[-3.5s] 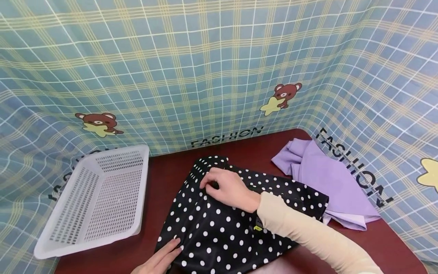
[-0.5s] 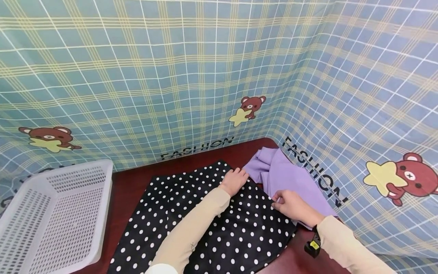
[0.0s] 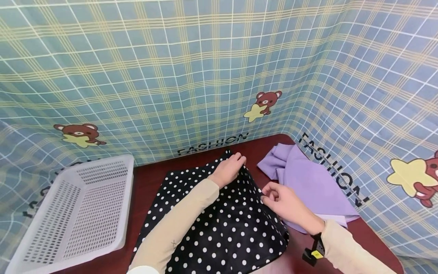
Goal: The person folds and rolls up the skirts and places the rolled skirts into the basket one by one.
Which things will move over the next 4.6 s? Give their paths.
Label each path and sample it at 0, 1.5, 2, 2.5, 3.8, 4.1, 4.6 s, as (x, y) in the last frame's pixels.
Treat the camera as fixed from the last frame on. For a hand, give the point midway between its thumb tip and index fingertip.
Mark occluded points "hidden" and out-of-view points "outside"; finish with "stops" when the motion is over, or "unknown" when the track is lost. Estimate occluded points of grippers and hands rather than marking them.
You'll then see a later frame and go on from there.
left hand: (242, 166) (226, 152) (206, 159) (194, 168) (193, 190) (191, 197) (193, 190)
right hand: (264, 199) (237, 179) (208, 187) (189, 204) (179, 232) (177, 237) (186, 246)

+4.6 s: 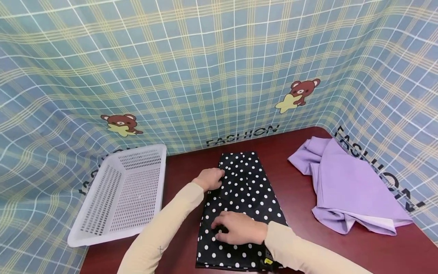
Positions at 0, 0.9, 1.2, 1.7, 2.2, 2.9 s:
black polka-dot skirt: (243, 209) (242, 214) (243, 214) (247, 213) (250, 213) (255, 213)
left hand: (222, 182) (234, 168) (232, 168) (230, 170) (225, 176) (212, 188)
right hand: (215, 235) (248, 226) (251, 223) (258, 216) (258, 211) (254, 196)

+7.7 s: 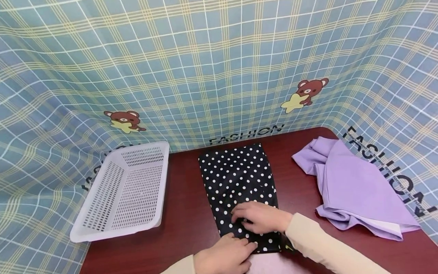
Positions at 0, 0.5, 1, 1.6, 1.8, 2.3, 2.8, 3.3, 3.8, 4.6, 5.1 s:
black polka-dot skirt: (242, 195) (240, 195) (239, 192) (239, 189) (239, 188) (239, 187) (240, 185) stops
left hand: (252, 257) (241, 251) (243, 249) (244, 242) (244, 238) (244, 228) (243, 227) (243, 225) (244, 227) (244, 225) (244, 213)
right hand: (237, 223) (257, 249) (261, 247) (258, 241) (256, 236) (251, 227) (248, 221) (248, 219) (250, 213) (252, 222) (255, 219)

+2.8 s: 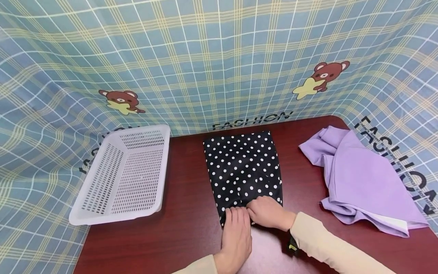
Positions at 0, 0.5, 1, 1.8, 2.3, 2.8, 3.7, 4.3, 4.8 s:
left hand: (246, 218) (245, 216) (246, 218) (246, 216) (247, 204) (247, 215) (245, 217) (247, 213) (245, 214)

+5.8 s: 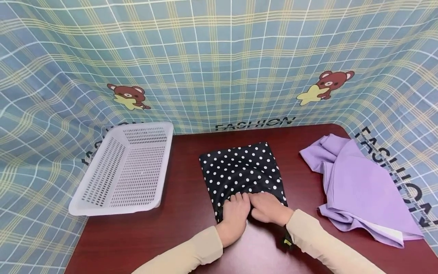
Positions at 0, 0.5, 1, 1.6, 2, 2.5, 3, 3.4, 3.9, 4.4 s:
black polka-dot skirt: (244, 179) (244, 180) (246, 183) (250, 184) (251, 186) (251, 185) (251, 187) (253, 191) stops
left hand: (244, 206) (245, 215) (244, 218) (244, 209) (246, 214) (243, 216) (245, 212) (248, 212) (250, 215) (248, 219)
right hand: (253, 208) (257, 209) (256, 209) (253, 211) (254, 211) (255, 208) (253, 210) (256, 215) (258, 214) (263, 209)

